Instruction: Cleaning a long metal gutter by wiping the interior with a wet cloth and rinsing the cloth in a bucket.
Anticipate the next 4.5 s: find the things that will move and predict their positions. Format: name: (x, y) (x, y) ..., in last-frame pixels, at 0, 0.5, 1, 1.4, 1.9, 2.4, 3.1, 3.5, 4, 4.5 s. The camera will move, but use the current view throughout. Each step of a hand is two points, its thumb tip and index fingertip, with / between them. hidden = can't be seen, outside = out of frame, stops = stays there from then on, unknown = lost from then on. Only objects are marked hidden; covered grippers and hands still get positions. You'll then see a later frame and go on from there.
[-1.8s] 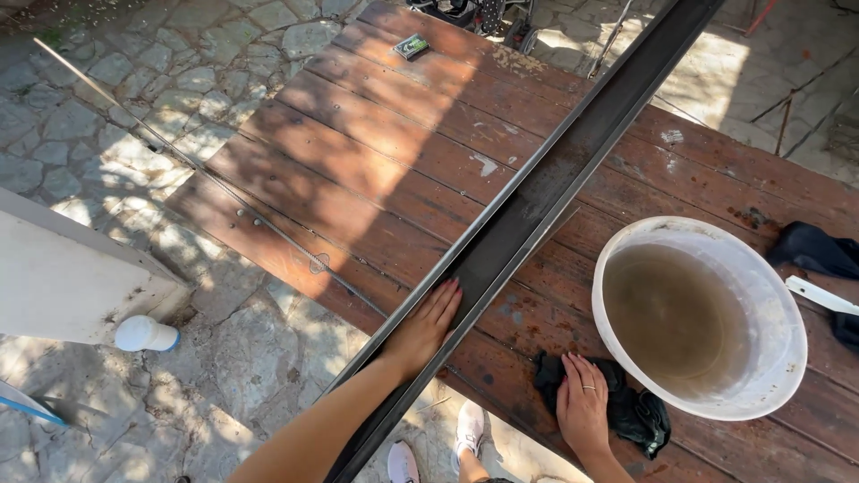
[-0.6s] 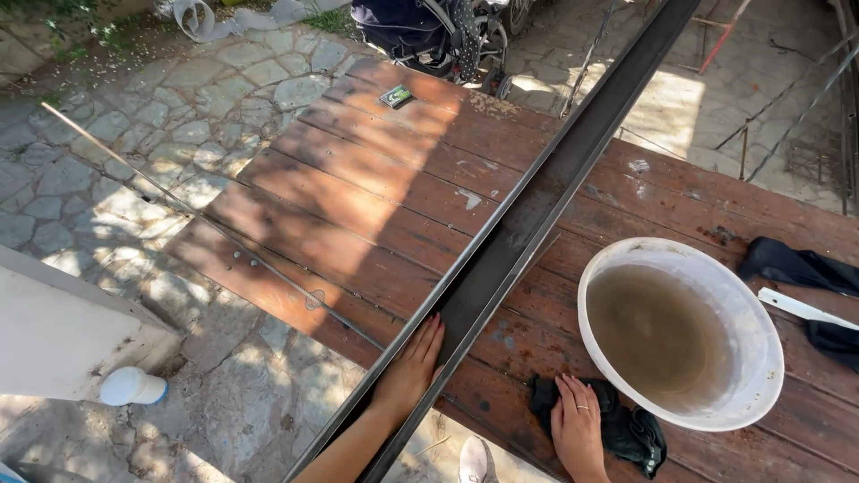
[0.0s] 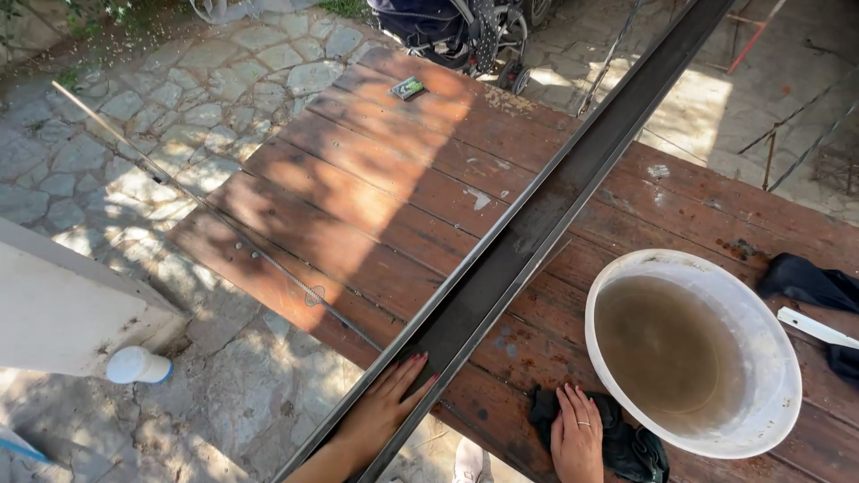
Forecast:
dark green wet cloth: (611, 433) (611, 433) (611, 433) (611, 433) (611, 433) (611, 433) (724, 409) (766, 374) (778, 344) (807, 305)
left hand: (394, 408)/(438, 376) (406, 366)/(457, 335) (438, 369)/(448, 337) (412, 408)/(422, 371) (411, 397)/(422, 361) (337, 459)/(359, 420) outside outside outside (667, 322)/(654, 324)
right hand: (558, 415)/(557, 390) (558, 412)/(556, 388) (561, 411)/(558, 387) (564, 412)/(562, 387) (560, 408)/(558, 384) (557, 404)/(556, 389) outside outside outside outside

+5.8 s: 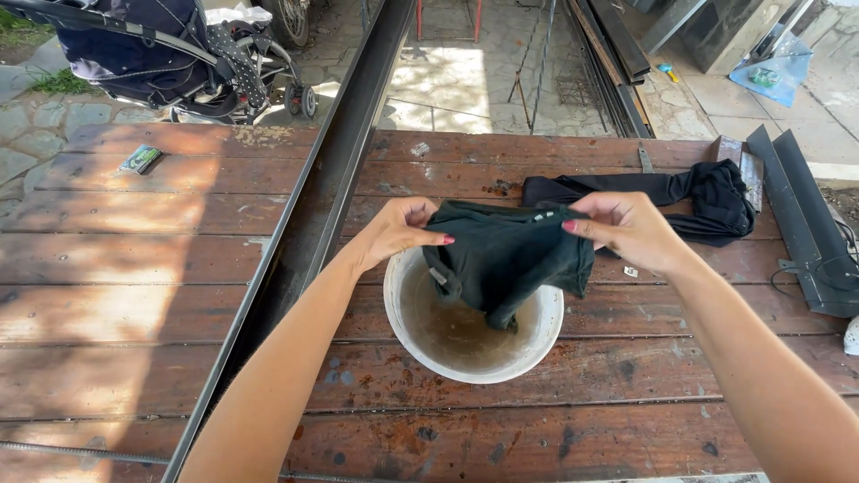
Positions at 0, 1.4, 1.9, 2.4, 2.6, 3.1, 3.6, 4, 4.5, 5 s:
dark green wet cloth: (505, 256) (490, 262) (468, 281) (465, 287) (467, 286) (465, 274) (476, 274) (518, 163) (497, 213) (465, 305)
left hand: (447, 239)/(439, 228) (439, 271)/(437, 257) (459, 285)/(458, 263) (456, 293)/(458, 270) (447, 267)/(445, 264) (456, 290)/(455, 262) (445, 262)/(448, 257) (494, 97)/(491, 101) (469, 165)/(468, 160) (463, 294)/(458, 272)
right hand: (567, 227)/(563, 219) (543, 249)/(537, 238) (471, 287)/(473, 259) (472, 290)/(472, 267) (486, 278)/(492, 269) (469, 291)/(470, 266) (511, 252)/(512, 246) (619, 101)/(606, 97) (583, 156)/(585, 149) (477, 306)/(473, 279)

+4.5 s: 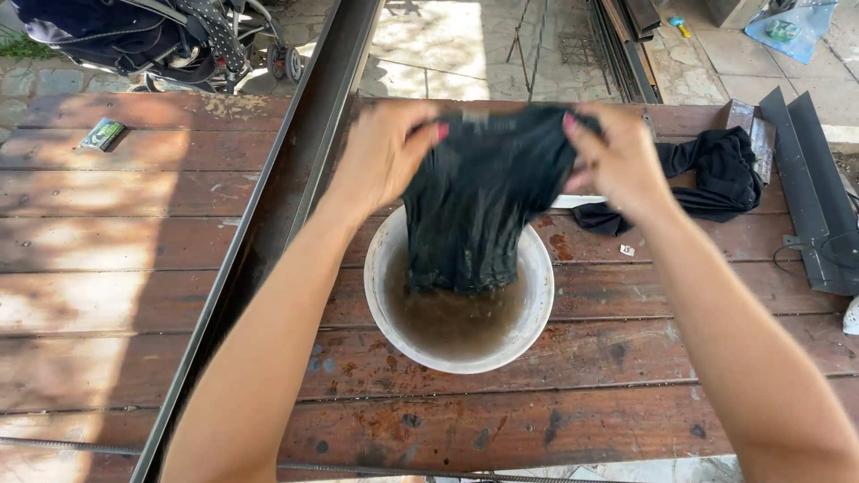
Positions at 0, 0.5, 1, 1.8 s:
dark green wet cloth: (479, 188) (452, 279) (453, 269) (488, 151)
left hand: (443, 138)/(444, 131) (449, 271)/(445, 247) (450, 266)/(444, 249) (453, 103)/(402, 136)
right hand: (570, 126)/(574, 117) (464, 282)/(460, 255) (470, 275)/(463, 247) (609, 85)/(592, 77)

